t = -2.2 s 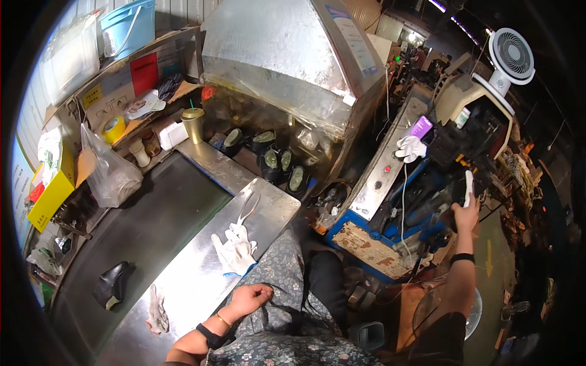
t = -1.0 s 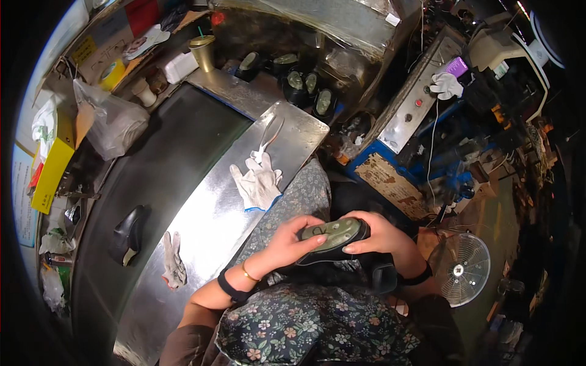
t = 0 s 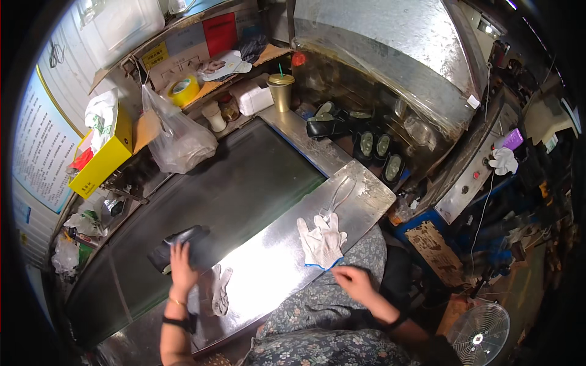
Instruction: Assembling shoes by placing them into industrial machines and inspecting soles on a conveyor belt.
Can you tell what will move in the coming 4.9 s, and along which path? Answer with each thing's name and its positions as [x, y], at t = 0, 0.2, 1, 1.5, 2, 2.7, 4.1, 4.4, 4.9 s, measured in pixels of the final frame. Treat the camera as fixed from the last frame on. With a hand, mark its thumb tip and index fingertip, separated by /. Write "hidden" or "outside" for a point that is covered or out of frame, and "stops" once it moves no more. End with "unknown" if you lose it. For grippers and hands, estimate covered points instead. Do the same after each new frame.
black leather shoe on a green last: [178, 248] [179, 244] [363, 287] [393, 311] [398, 305] [360, 293] [349, 280] [371, 259] [509, 254]
left hand: [197, 266]/[188, 243] [197, 251]/[185, 222] [317, 313]/[337, 309] [397, 307]/[399, 283] [395, 314]/[405, 284] [363, 267]/[358, 250] [331, 251]/[350, 255] [347, 255]/[356, 250] [345, 302]/[347, 295]
right hand: [335, 277]/[334, 272] [345, 291]/[344, 285] [396, 226]/[391, 219] [407, 310]/[409, 295] [396, 302]/[403, 283] [366, 281]/[370, 281] [364, 274]/[365, 260] [380, 292]/[389, 258] [498, 286]/[512, 262]

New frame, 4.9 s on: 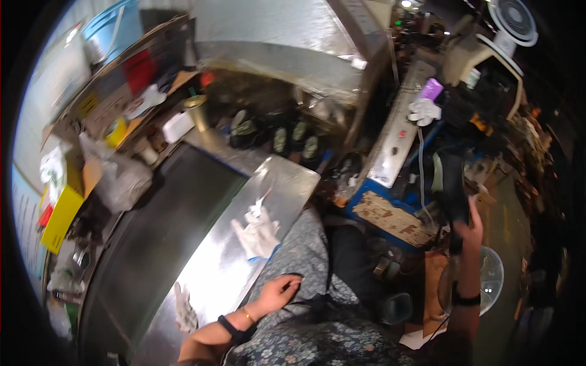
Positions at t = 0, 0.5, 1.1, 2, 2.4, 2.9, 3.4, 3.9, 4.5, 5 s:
black leather shoe on a green last: [451, 190] [485, 158] [484, 152] [476, 139] [479, 132] [481, 131] [481, 134] [482, 130] [482, 130] [479, 140]
left hand: [298, 286]/[299, 279] [296, 282]/[296, 280] [299, 277]/[300, 279] [294, 270]/[296, 275] [291, 270]/[292, 274] [294, 272]/[293, 272] [294, 272]/[293, 271] [291, 269]/[289, 271] [295, 271]/[293, 271] [297, 271]/[296, 270]
right hand: [455, 225]/[463, 198] [480, 175]/[490, 159] [478, 172]/[488, 154] [469, 160]/[475, 141] [472, 151]/[479, 132] [474, 150]/[481, 131] [472, 146]/[481, 133] [475, 139]/[482, 129] [475, 139]/[482, 128] [468, 157]/[482, 140]

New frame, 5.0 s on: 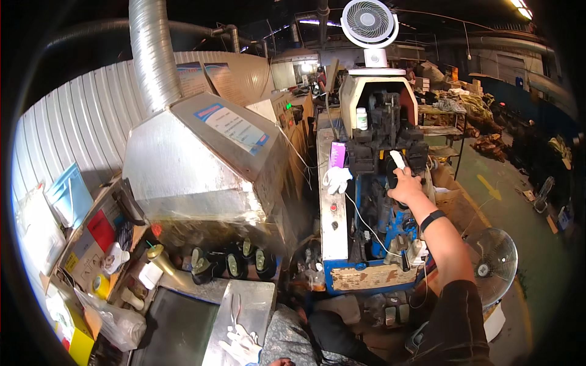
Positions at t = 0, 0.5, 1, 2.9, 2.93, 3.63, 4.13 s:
black leather shoe on a green last: [396, 168] [394, 191] [284, 332] hidden hidden [230, 270] [230, 270]
black leather shoe on a green last: hidden hidden hidden outside outside [188, 358] outside
left hand: [288, 363]/[289, 362] [294, 364]/[296, 363] [244, 332]/[261, 325] outside outside [190, 364]/[187, 356] [237, 345]/[255, 331]
right hand: [391, 193]/[397, 168] [395, 230]/[401, 201] outside/[295, 316] [344, 314]/[341, 310] [342, 315]/[339, 312] [255, 338]/[253, 314] [266, 350]/[262, 342]

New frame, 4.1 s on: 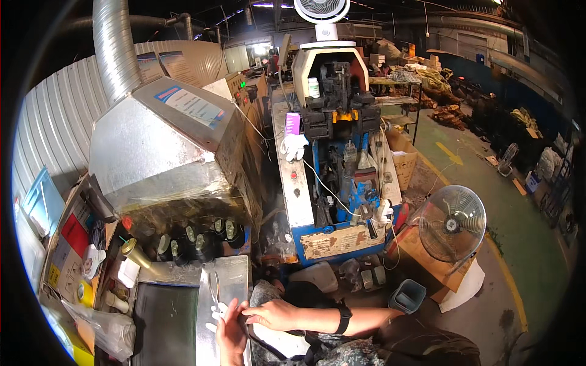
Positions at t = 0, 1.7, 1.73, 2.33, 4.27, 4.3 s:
black leather shoe on a green last: [273, 337] [271, 331] [271, 332] [273, 337] [351, 133] [353, 132]
left hand: [222, 318]/[236, 302] [262, 324]/[254, 315] [263, 322]/[254, 313] [254, 323]/[250, 311] [283, 346]/[283, 342] [283, 345]/[283, 342]
right hand: [251, 320]/[246, 313] [273, 329]/[281, 321] [273, 326]/[281, 320] [282, 335]/[280, 322] [365, 162]/[357, 137] [367, 158]/[358, 134]

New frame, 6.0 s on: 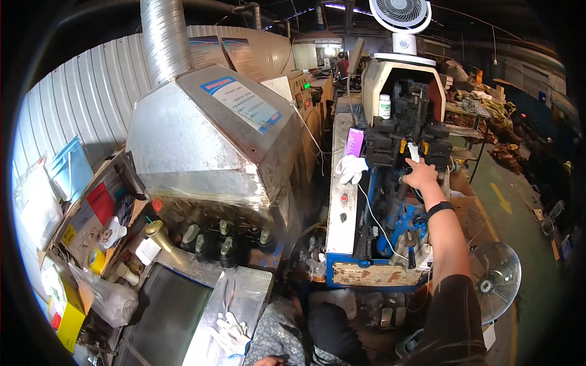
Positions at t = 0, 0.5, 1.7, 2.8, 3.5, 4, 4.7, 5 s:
black leather shoe on a green last: [413, 157] [414, 197] stops
black leather shoe on a green last: hidden hidden hidden [177, 359] outside outside [267, 360] [259, 355]
right hand: [407, 181]/[408, 159] [386, 183]/[383, 166] [347, 322]/[346, 313] [240, 334]/[236, 307] [280, 361]/[275, 348] [278, 347]/[288, 362] [296, 360]/[299, 352] [273, 351]/[286, 338]

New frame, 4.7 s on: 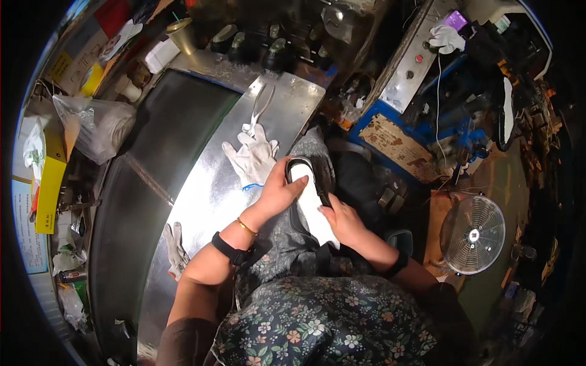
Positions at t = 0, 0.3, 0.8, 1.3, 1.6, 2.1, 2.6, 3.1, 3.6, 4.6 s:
black leather shoe on a green last: [504, 113] [504, 113] [504, 113] [504, 113] [506, 99] [491, 99] [327, 221] [337, 87] [301, 66] [301, 66]
black leather shoe on a green last: [309, 201] [299, 191] [296, 185] [233, 166] [220, 172] [219, 176] [219, 176] [217, 167] [234, 162] [509, 99]
left hand: [304, 179]/[297, 161] [280, 166]/[281, 173] [294, 200]/[271, 179] [236, 189]/[212, 167] [243, 233]/[233, 207] [302, 212]/[291, 183] [317, 210]/[305, 196] [229, 183]/[203, 165] [225, 163]/[217, 152] [281, 216]/[281, 203]
right hand: [324, 209]/[326, 198] [305, 188]/[320, 175] [306, 191]/[315, 173] [368, 116]/[364, 105] [490, 112]/[506, 99] [473, 142]/[502, 125] [363, 205]/[346, 189] [354, 97]/[363, 86] [260, 195]/[261, 158] [498, 117]/[506, 101]

